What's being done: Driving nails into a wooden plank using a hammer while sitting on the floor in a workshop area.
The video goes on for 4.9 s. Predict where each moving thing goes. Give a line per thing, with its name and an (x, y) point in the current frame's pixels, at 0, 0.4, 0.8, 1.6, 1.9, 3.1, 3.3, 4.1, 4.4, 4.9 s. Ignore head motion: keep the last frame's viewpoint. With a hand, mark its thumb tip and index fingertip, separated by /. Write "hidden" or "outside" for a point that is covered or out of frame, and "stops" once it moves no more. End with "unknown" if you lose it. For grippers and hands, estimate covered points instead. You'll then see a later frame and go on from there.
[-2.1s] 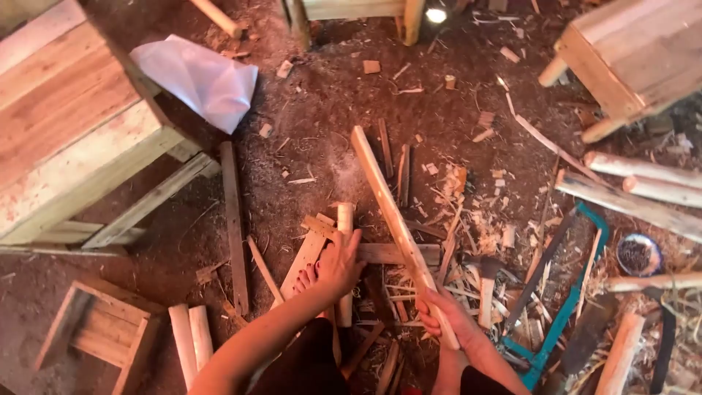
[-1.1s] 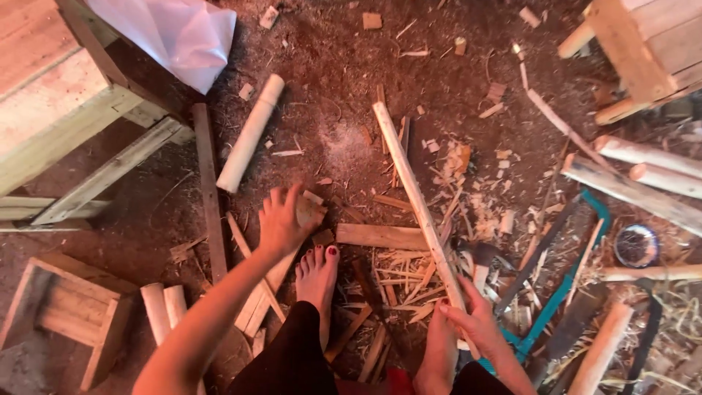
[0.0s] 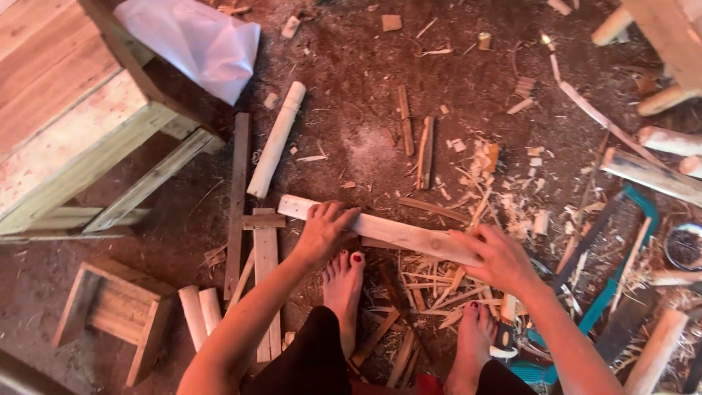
long pale wooden plank: (378, 229) (365, 235) (369, 239) (372, 239) (372, 239) (396, 249) (394, 245) (389, 245) (405, 238) (473, 255)
claw hammer: (509, 302) (509, 302) (509, 302) (509, 302) (509, 302) (552, 294) (536, 287) (508, 285) (502, 274) (585, 338)
left hand: (356, 237)/(361, 209) (327, 246)/(333, 220) (326, 249)/(330, 225) (354, 217)/(354, 209) (409, 190)/(404, 185) (442, 262)/(435, 224) (446, 256)/(431, 231) (436, 260)/(425, 236) (428, 276)/(438, 254) (342, 224)/(351, 232)
right hand: (462, 260)/(452, 234) (438, 254)/(430, 228) (442, 255)/(446, 233) (437, 289)/(437, 289) (476, 299)/(477, 294) (549, 318)/(555, 305) (534, 315)/(547, 297) (507, 307)/(508, 290) (492, 301)/(505, 282) (564, 355)/(562, 361)

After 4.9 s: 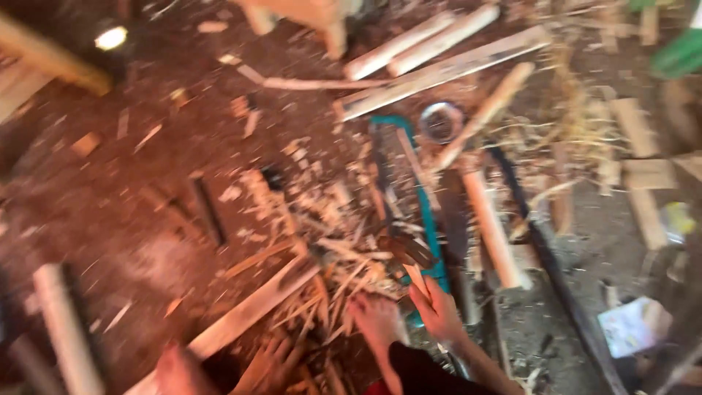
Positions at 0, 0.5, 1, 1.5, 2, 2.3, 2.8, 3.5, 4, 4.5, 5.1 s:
long pale wooden plank: (228, 327) (228, 327) (228, 327) (214, 326) (227, 327) (224, 325) stops
claw hammer: (414, 270) (515, 305) (485, 293) stops
left hand: (186, 341)/(207, 335) (306, 329)/(306, 316) (415, 242)/(403, 223) (295, 296)/(271, 264) (301, 289)/(280, 262) (301, 289)/(278, 261) (298, 289)/(279, 259) (301, 285)/(279, 259) (300, 286)/(279, 258) (301, 287)/(278, 258) (349, 296)/(346, 283)
right hand: (413, 294)/(417, 298) (362, 323)/(360, 305) (481, 268)/(491, 255) (447, 129)/(454, 125) (446, 129)/(450, 124) (451, 127)/(450, 124) (432, 138)/(429, 139) (439, 129)/(445, 130) (441, 130)/(447, 132) (449, 122)/(450, 123) (361, 287)/(362, 286)

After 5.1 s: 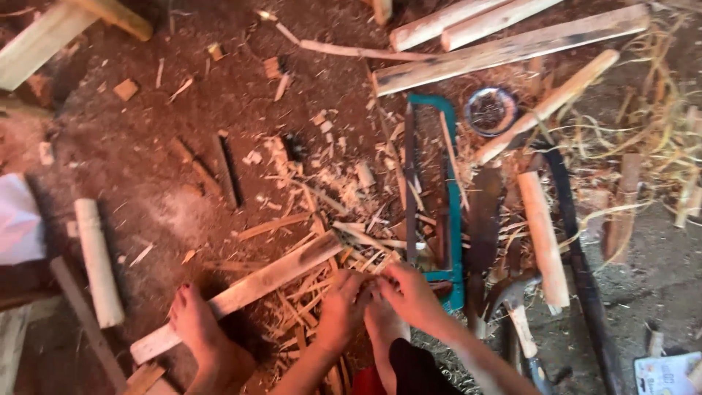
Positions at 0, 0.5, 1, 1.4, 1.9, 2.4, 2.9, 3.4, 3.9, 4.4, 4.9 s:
long pale wooden plank: (239, 295) (239, 295) (239, 304) (233, 304) (223, 306) (216, 309) (217, 309) (216, 307) (225, 307) stops
claw hammer: (517, 314) (517, 314) (517, 314) (517, 321) (416, 299) (311, 290) (322, 286) (341, 277) (332, 285) (317, 291) (319, 298)
left hand: (369, 289)/(368, 275) (347, 287)/(350, 286) (325, 258)/(324, 253) (328, 255)/(326, 251) (325, 254)/(322, 253) (324, 253)/(322, 252) (326, 256)/(326, 254) (332, 266)/(318, 247) (327, 273)/(312, 248) (329, 273)/(310, 260) (336, 270)/(313, 260)
right hand: (382, 282)/(384, 281) (431, 313)/(430, 303) (501, 332)/(529, 321) (522, 329)/(531, 325) (412, 306)/(413, 296) (346, 297)/(337, 275) (351, 289)/(351, 279) (365, 285)/(369, 284) (356, 288)/(358, 278) (349, 291)/(349, 283) (352, 301)/(344, 290)

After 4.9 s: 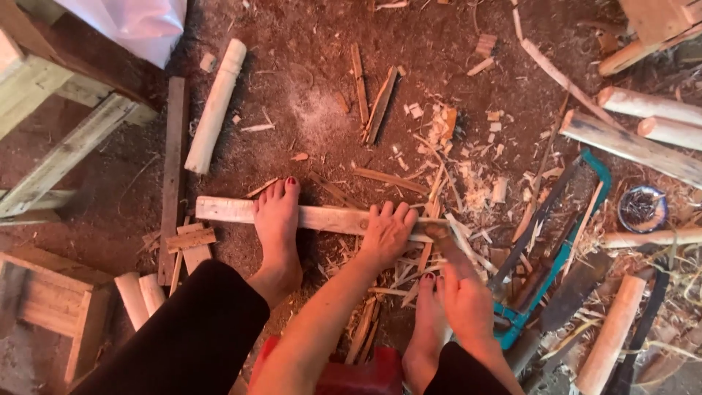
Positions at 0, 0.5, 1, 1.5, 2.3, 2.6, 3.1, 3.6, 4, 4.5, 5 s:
claw hammer: (454, 260) (478, 263) (475, 259) (474, 246) (475, 248) (452, 256) (434, 250) (438, 255) (431, 252) (420, 249) (432, 253)
left hand: (423, 238)/(406, 218) (430, 221)/(426, 216) (386, 208)/(384, 204) (390, 213)/(393, 209) (404, 220)/(399, 218) (403, 222)/(401, 217) (399, 223)/(398, 220) (396, 239)/(379, 197) (376, 229)/(368, 214) (365, 224)/(365, 221) (369, 220)/(364, 214)
right hand: (444, 276)/(443, 262) (468, 278)/(468, 287) (461, 269)/(461, 272) (460, 254)/(463, 252) (462, 259)/(467, 251) (443, 271)/(439, 266) (430, 261)/(431, 245) (429, 265)/(430, 250) (426, 262)/(421, 244) (414, 263)/(419, 274) (425, 264)/(425, 245)

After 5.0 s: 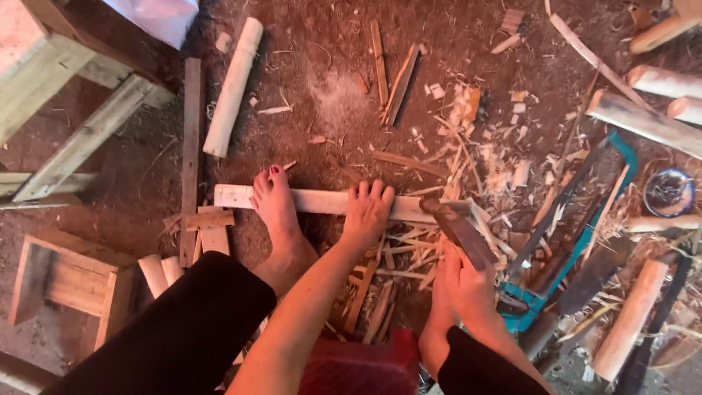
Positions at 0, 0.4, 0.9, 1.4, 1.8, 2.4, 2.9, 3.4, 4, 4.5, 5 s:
long pale wooden plank: (342, 203) (337, 207) (356, 204) (368, 185) (365, 183) (386, 194) (397, 190) stops
claw hammer: (458, 241) (494, 255) (650, 373) (679, 370) stops
left hand: (389, 208)/(385, 202) (387, 221)/(386, 201) (423, 217)/(416, 188) (436, 185)/(414, 162) (424, 193)/(404, 162) (452, 208)/(444, 173) (416, 179)/(417, 148) (326, 212)/(332, 181) (352, 267)/(355, 252) (342, 191)/(332, 187) (345, 202)/(337, 190)
right hand: (446, 253)/(447, 234) (472, 267)/(472, 268) (611, 377)/(627, 373) (570, 324)/(577, 301) (497, 207)/(492, 183) (671, 202)/(682, 197) (671, 190)/(685, 186) (697, 200)/(690, 202) (691, 190)/outside (693, 190)/(701, 185) outside

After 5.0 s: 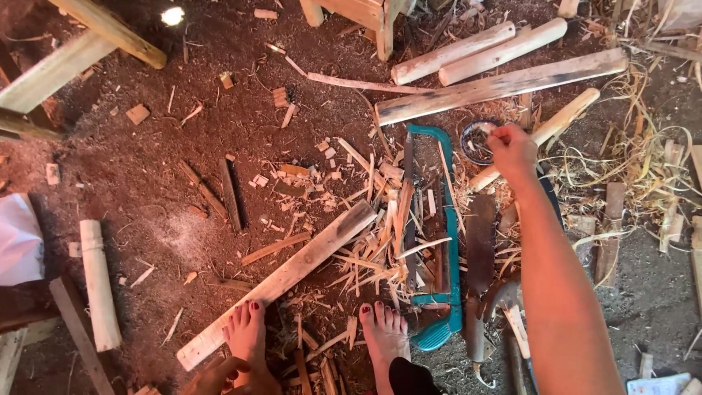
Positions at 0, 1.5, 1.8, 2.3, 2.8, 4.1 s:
claw hammer: (511, 313) (511, 313) (511, 313) (511, 313) (511, 313) (398, 295)
left hand: (260, 310)/(252, 302) (259, 384)/(259, 368) (263, 356)/(257, 334) (409, 287)/(412, 266) (332, 304)/(332, 299) (307, 258)/(308, 258)
right hand: (491, 141)/(492, 137) (489, 150)/(487, 136) (495, 147)/(495, 142) (423, 266)/(417, 271) (483, 332)/(489, 321) (418, 316)/(418, 304)

